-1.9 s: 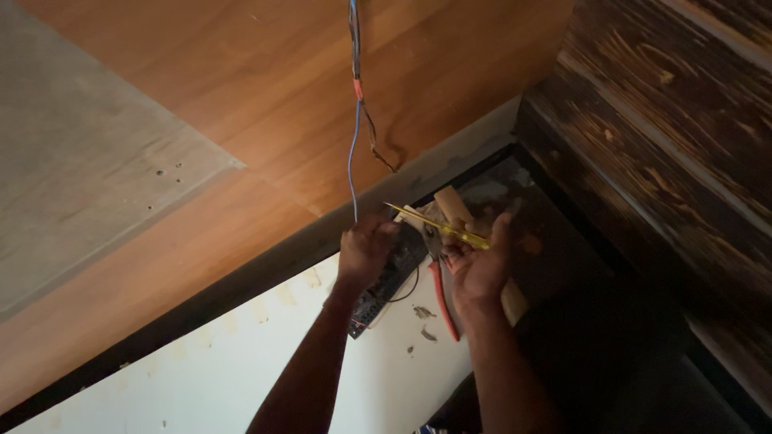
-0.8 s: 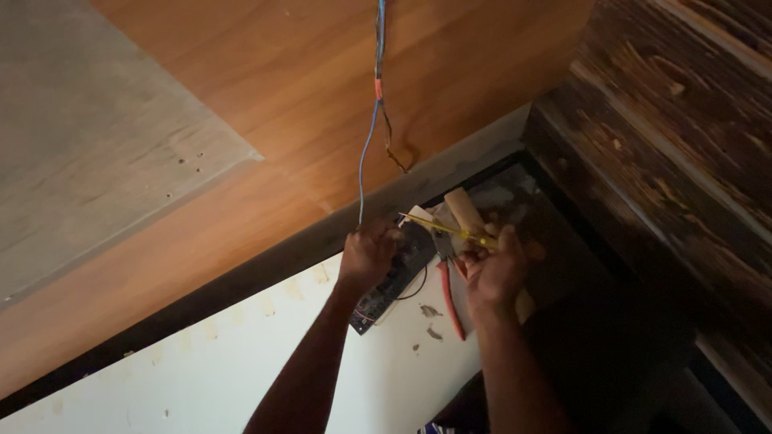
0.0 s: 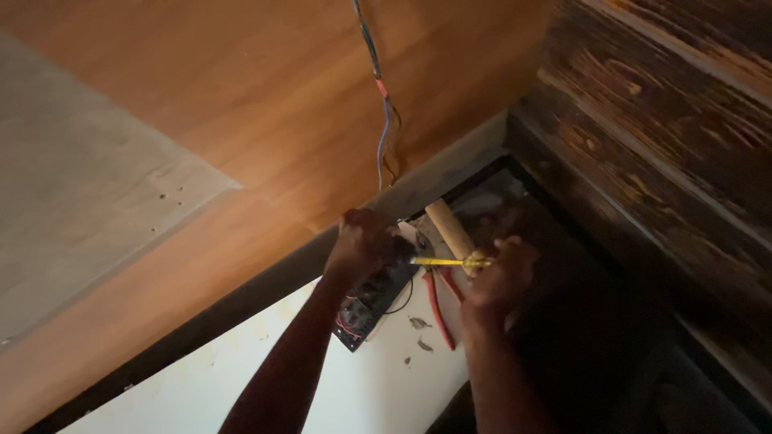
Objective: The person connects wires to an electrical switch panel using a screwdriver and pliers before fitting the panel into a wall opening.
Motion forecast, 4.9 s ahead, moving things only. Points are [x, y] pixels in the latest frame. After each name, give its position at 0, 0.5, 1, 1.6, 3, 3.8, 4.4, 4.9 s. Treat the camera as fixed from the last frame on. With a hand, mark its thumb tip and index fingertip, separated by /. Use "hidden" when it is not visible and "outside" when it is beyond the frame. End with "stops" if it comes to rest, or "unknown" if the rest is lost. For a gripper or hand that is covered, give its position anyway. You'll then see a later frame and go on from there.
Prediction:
yellow tester screwdriver: [451, 262] [433, 305] [423, 307] [424, 309] hidden hidden [405, 357] [400, 365]
blue wire: [380, 160] [397, 151] [388, 163] [381, 161] [333, 185] [343, 174] [315, 182] [336, 191]
left hand: [388, 243]/[392, 231] [373, 222]/[362, 195] [373, 232]/[370, 229] [361, 199]/[358, 190] [342, 253]/[341, 252] [339, 284]/[333, 270] [332, 245]/[330, 248] [376, 246]/[374, 257]
right hand: [508, 244]/[509, 236] [412, 265]/[424, 266] [405, 283]/[418, 275] [407, 287]/[420, 275] [387, 323]/[384, 308] [385, 323]/[387, 311] [380, 299]/[385, 301] [379, 282]/[378, 276]

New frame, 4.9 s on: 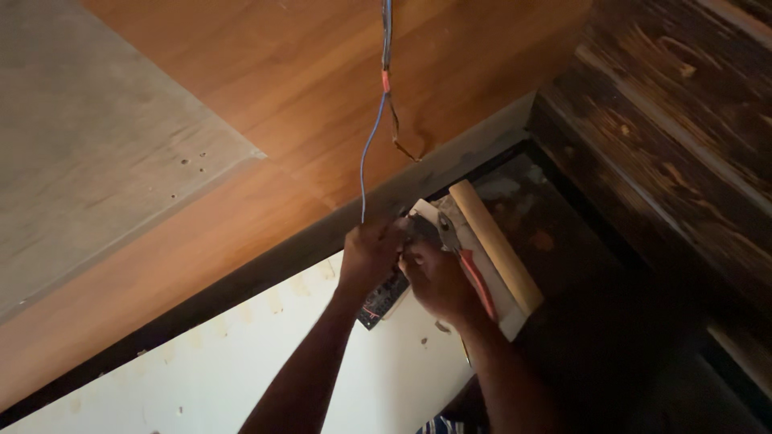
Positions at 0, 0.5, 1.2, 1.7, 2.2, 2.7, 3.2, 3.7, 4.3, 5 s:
yellow tester screwdriver: [462, 341] [454, 321] [458, 308] stops
red-handled pliers: [464, 259] [464, 259] [456, 248] [445, 256] [438, 254] [437, 253] [439, 252] [442, 256] [447, 247] [464, 256]
blue wire: [363, 164] [371, 165] [374, 159] [384, 158] [379, 156] [383, 157] [386, 158] [388, 162] [398, 158] [395, 164]
left hand: [402, 223]/[398, 235] [413, 226]/[415, 232] [401, 221]/[405, 228] [409, 220]/[410, 224] [401, 220]/[402, 219] [407, 219]/[404, 220] [407, 221]/[407, 225] [425, 246]/[401, 236] [431, 236]/[403, 237] [417, 206]/[410, 215]
right hand: [403, 260]/[402, 254] [412, 261]/[420, 257] [448, 271]/[474, 263] [429, 268]/[432, 252] [435, 275]/[429, 246] [437, 271]/[438, 258] [434, 268]/[439, 255] [435, 256]/[449, 280] [434, 253]/[454, 282] [453, 252]/[448, 272]

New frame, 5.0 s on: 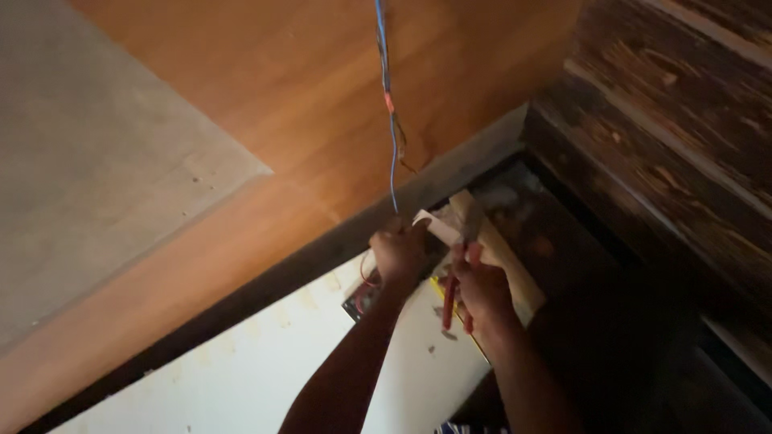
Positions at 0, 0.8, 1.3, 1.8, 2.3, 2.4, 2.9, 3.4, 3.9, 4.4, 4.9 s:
red-handled pliers: [463, 263] [449, 257] [451, 256] [455, 253] [453, 231] stops
blue wire: [393, 175] [404, 165] [447, 154] stops
dark wire with yellow tip: [403, 151] [403, 151] [403, 151] [403, 151] [430, 162] [435, 167] [470, 200] [475, 194] [508, 189] [502, 184] [511, 191]
thin brown wire: hidden hidden hidden hidden [423, 145] [425, 147] [466, 155] [435, 139] [422, 144] [422, 146] [439, 141]
left hand: [417, 216]/[410, 225] [411, 236]/[399, 226] [387, 223]/[376, 192] [398, 156]/[401, 143] [416, 176]/[413, 172] [413, 184]/[410, 182] [444, 195]/[439, 194] [421, 198]/[420, 185] [405, 198]/[412, 197] [404, 174]/[411, 180] [422, 180]/[428, 180]
right hand: [453, 260]/[448, 279] [446, 289]/[470, 262] [449, 281]/[465, 256] [445, 263]/[467, 261] [437, 259]/[438, 256] [422, 267]/[419, 262] [432, 242]/[430, 229] [448, 225]/[438, 242] [467, 219]/[450, 226] [460, 229]/[463, 236] [465, 244]/[477, 244]

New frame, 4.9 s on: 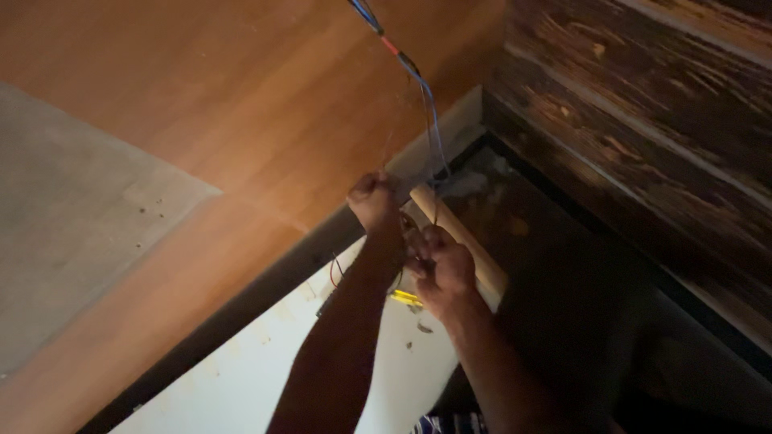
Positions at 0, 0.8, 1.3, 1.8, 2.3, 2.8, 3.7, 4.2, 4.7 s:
red-handled pliers: [412, 233] [412, 233] [412, 233] [412, 233] [418, 252] [422, 261] [410, 247] [409, 244] [404, 242]
dark wire with yellow tip: [434, 195] [441, 200] [465, 180] [442, 186] [388, 183] [351, 173] [357, 166] [364, 162] [364, 162]
thin brown wire: [387, 145] [396, 141] [391, 125] [363, 130] [363, 130] [363, 130] [363, 130] [352, 167] [339, 210]
left hand: [382, 183]/[388, 183] [391, 177]/[396, 179] [359, 164]/[362, 159] [393, 242]/[413, 241] [386, 216]/[394, 210] [385, 207]/[396, 198] [374, 219]/[353, 154] [375, 221]/[378, 211] [420, 258]/[379, 241]
right hand: [424, 245]/[434, 244] [431, 254]/[438, 249] [454, 232]/[458, 227] [441, 222]/[428, 224] [414, 272]/[435, 257] [408, 273]/[409, 280] [412, 265]/[409, 237] [404, 255]/[411, 255] [414, 268]/[417, 259]

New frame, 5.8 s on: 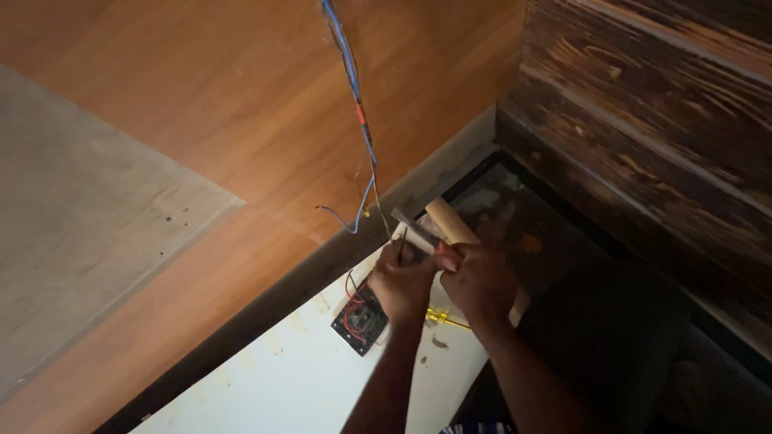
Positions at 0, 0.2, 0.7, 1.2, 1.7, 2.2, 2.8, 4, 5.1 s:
yellow tester screwdriver: [442, 318] [442, 318] [442, 318] [437, 297] [432, 276] [447, 230] stops
red-handled pliers: [438, 246] [459, 253] [436, 252] [437, 271] stops
thin brown wire: [381, 211] [405, 201] [375, 188] [362, 202] [354, 205] [350, 206] [349, 209] [354, 211] [357, 211]
left hand: [436, 245]/[409, 262] [440, 224]/[427, 242] [386, 237]/[389, 223] [384, 246]/[386, 240] [370, 250]/[378, 247] [369, 250]/[372, 239] [373, 244]/[373, 236] [378, 242]/[377, 234] [385, 243]/[381, 238]
right hand: [446, 260]/[451, 247] [466, 246]/[462, 248] [430, 276]/[443, 268] [419, 304]/[418, 301] [435, 247]/[438, 245] [461, 230]/[480, 218] [452, 231]/[470, 217] [520, 212]/[498, 219] [539, 219]/[508, 217]

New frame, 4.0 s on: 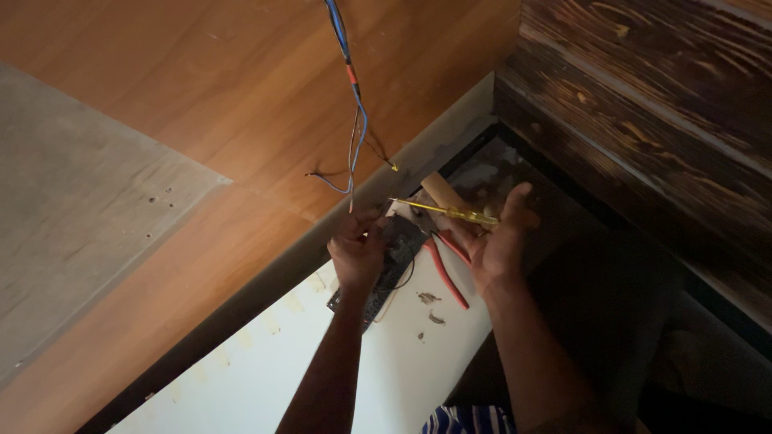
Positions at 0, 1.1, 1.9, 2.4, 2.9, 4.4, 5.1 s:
left hand: [377, 223]/[376, 215] [385, 224]/[380, 220] [386, 222]/[381, 216] [389, 220]/[383, 215] [390, 225]/[388, 219] stops
right hand: [528, 190]/[502, 198] [547, 197]/[512, 197] [545, 198]/[511, 203] [545, 194]/[507, 198] [540, 192]/[516, 197] [547, 201]/[498, 199] [488, 196]/[478, 197]

